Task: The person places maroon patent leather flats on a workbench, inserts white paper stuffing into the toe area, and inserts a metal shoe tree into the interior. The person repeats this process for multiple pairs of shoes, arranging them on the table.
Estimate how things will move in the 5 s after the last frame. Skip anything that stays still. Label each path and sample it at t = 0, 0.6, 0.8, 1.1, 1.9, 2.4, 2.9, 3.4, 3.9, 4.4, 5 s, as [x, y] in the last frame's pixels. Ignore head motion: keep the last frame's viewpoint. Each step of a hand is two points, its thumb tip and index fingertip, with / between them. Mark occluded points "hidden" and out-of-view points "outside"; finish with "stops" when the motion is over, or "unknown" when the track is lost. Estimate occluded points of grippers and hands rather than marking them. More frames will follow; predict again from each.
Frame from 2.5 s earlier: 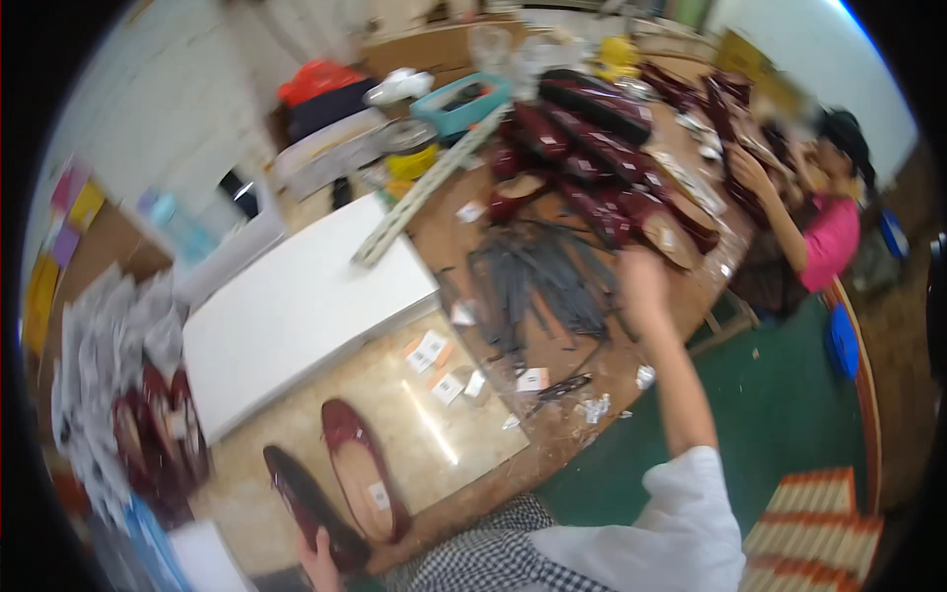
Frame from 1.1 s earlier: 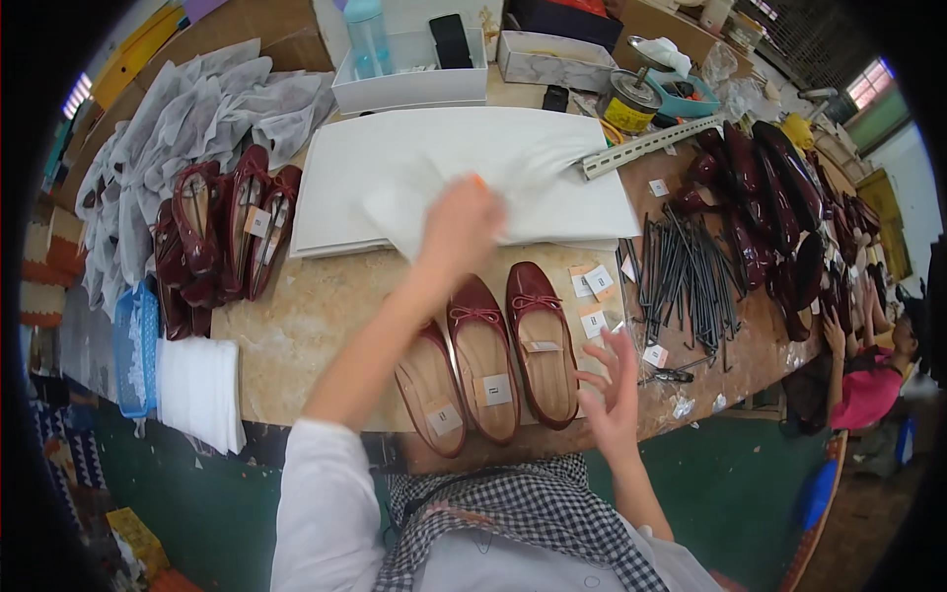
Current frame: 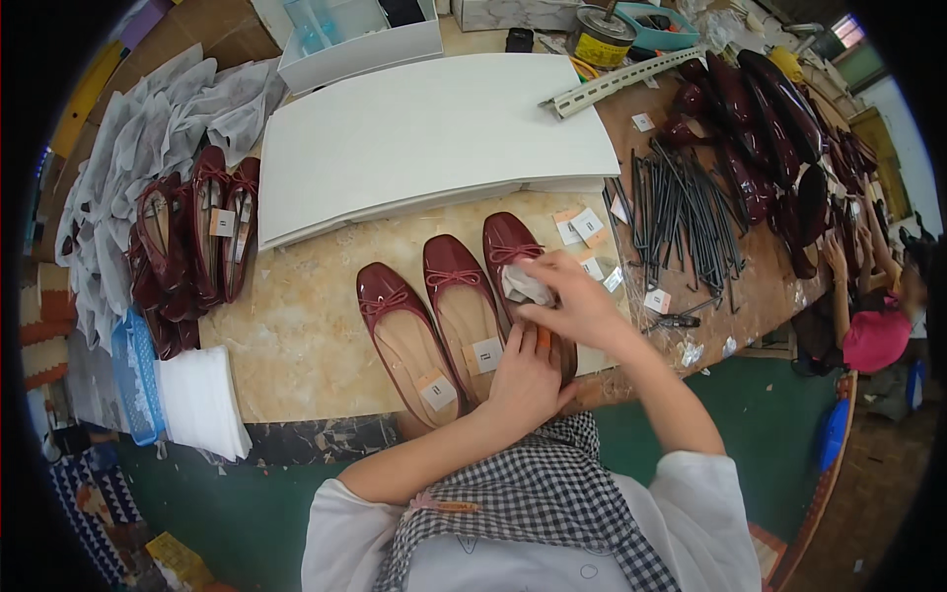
white stuffing paper: [525, 286] [528, 265] stops
white stuffing paper: hidden [407, 130] [500, 210] [503, 354] [467, 296] [477, 279] stops
white stuffing paper: hidden hidden hidden hidden hidden [408, 133] [404, 130] [548, 282] [429, 300] [400, 322] [389, 315]
left hand: [580, 383]/[551, 339] [428, 141]/[414, 114] [526, 266]/[514, 240] [477, 343]/[469, 319] [535, 399]/[510, 358] [430, 141]/[409, 109] [409, 137]/[399, 103] [524, 387]/[525, 372] [390, 336]/[395, 309] [480, 400]/[467, 394] [392, 361]/[370, 334]
right hand: [528, 297]/[523, 253] [573, 311]/[576, 272] [596, 290]/[591, 251] [519, 337]/[508, 291] [475, 301]/[467, 254] [522, 291]/[518, 253] [547, 312]/[566, 245] [533, 304]/[524, 272] [438, 315]/[422, 277] [410, 320]/[396, 285] [679, 211]/[693, 210]

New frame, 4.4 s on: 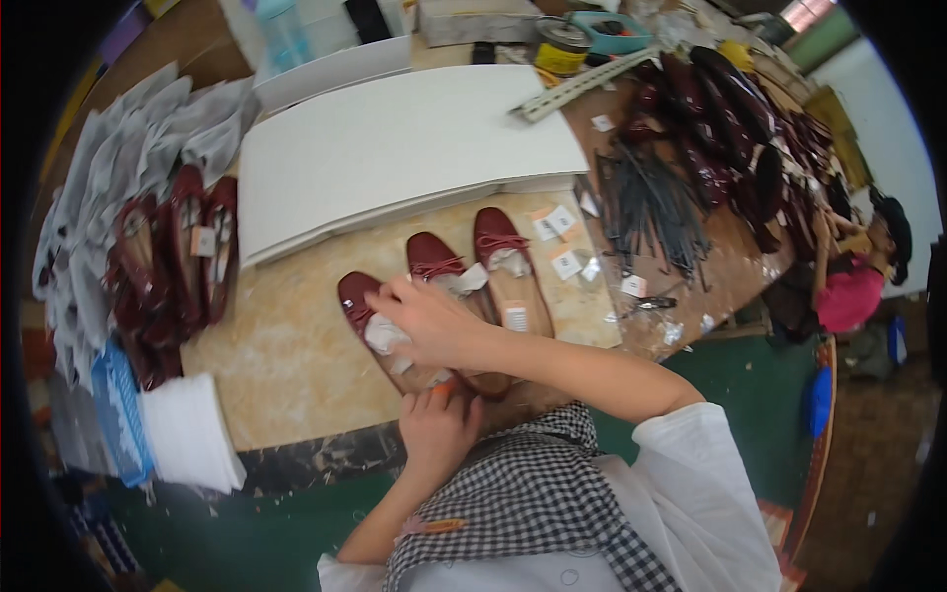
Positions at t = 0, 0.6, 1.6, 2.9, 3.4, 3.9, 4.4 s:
maroon patent flat shoe: [392, 340] [393, 348] [390, 347] [378, 295] [379, 305] [327, 354] [327, 354]
white stuffing paper: [388, 334] [376, 328] [376, 328] [363, 266] [368, 279] hidden hidden
bunch of dark shoe tree rods: [648, 207] [648, 207] [658, 143] [662, 209] stops
dark shoe tree rod: hidden hidden hidden [543, 221] [399, 284] [316, 363] [316, 363]
left hand: [476, 402]/[462, 398] [383, 374]/[358, 350] [379, 370]/[360, 348] [333, 341]/[386, 313] [370, 358]/[375, 307] [318, 358]/[277, 322] [416, 330]/[410, 314]
right hand: [398, 331]/[381, 297] [642, 203]/[654, 201] [639, 121]/[637, 110] [564, 258]/[563, 234] [426, 312]/[419, 293] [590, 265]/[568, 244] [776, 551]/[768, 581]

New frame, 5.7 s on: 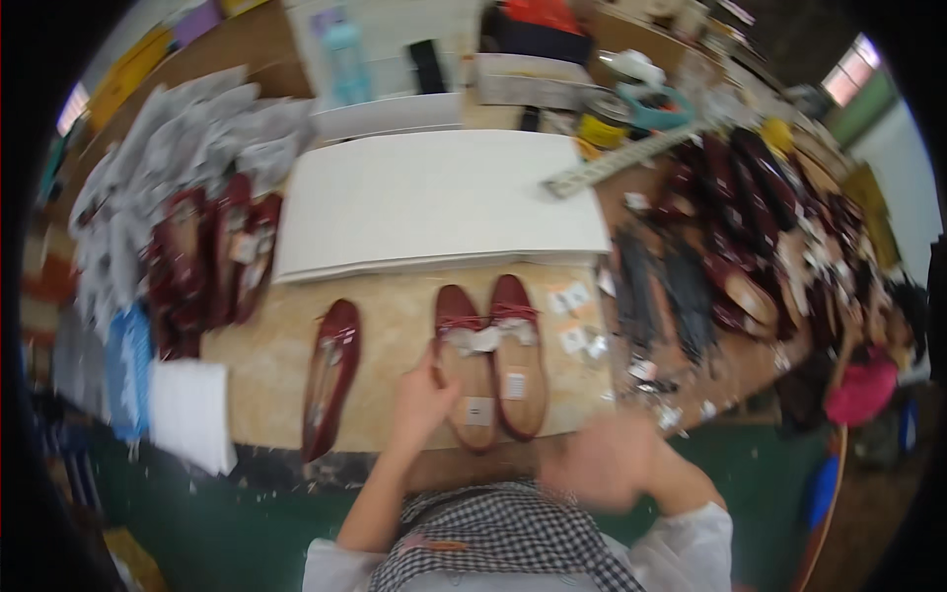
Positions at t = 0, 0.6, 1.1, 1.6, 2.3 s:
maroon patent flat shoe: [465, 366] [433, 356] [424, 342] [433, 374] [399, 369]
maroon patent flat shoe: [516, 355] [516, 355] [516, 355] [516, 355] [489, 353]
white stuffing paper: [515, 330] [515, 330] [515, 330] [515, 330] [491, 321]
white stuffing paper: [471, 340] [436, 321] [440, 313] [440, 338] hidden
dark shoe tree rod: hidden [678, 264] [447, 341] [437, 385] [392, 376]
left hand: [459, 377]/[432, 341] [385, 369]/[435, 359] [416, 371]/[421, 337] [418, 390]/[424, 377] [440, 364]/[492, 364]
right hand: [554, 481]/[587, 476] [673, 294]/[679, 294] [481, 384]/[470, 362] [477, 407]/[470, 374] [618, 321]/[625, 297]

